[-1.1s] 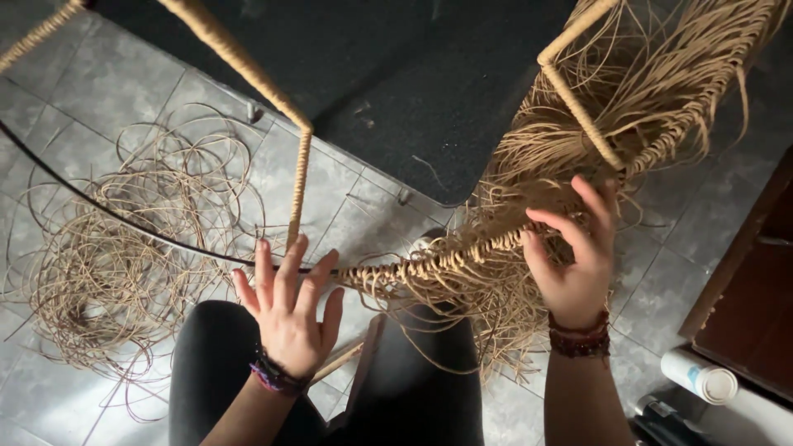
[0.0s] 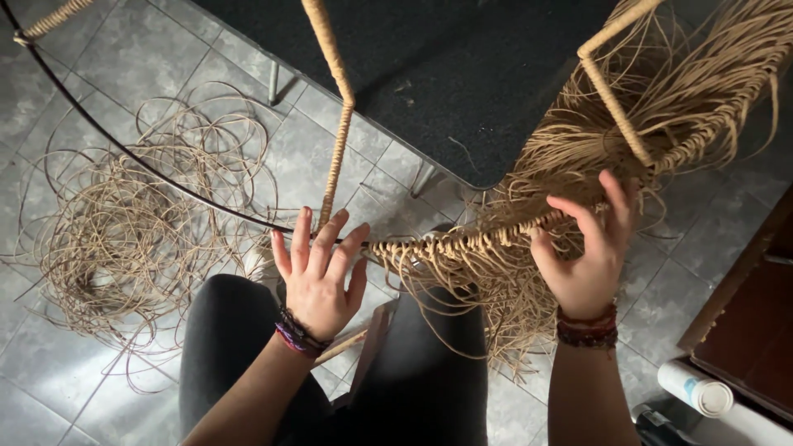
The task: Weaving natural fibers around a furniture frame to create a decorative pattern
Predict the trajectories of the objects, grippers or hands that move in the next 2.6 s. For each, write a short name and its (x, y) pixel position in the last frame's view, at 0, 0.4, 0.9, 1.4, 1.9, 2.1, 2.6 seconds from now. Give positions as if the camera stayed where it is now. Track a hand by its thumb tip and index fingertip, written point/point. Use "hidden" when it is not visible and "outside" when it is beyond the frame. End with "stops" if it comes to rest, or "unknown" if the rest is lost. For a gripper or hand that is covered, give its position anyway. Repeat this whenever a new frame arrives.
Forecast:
right hand: (539, 226)/(551, 202) (525, 224)/(543, 207) (523, 232)/(504, 222) (513, 237)/(503, 225) (496, 236)/(502, 226) (494, 238)/(498, 224) (482, 240)/(494, 224)

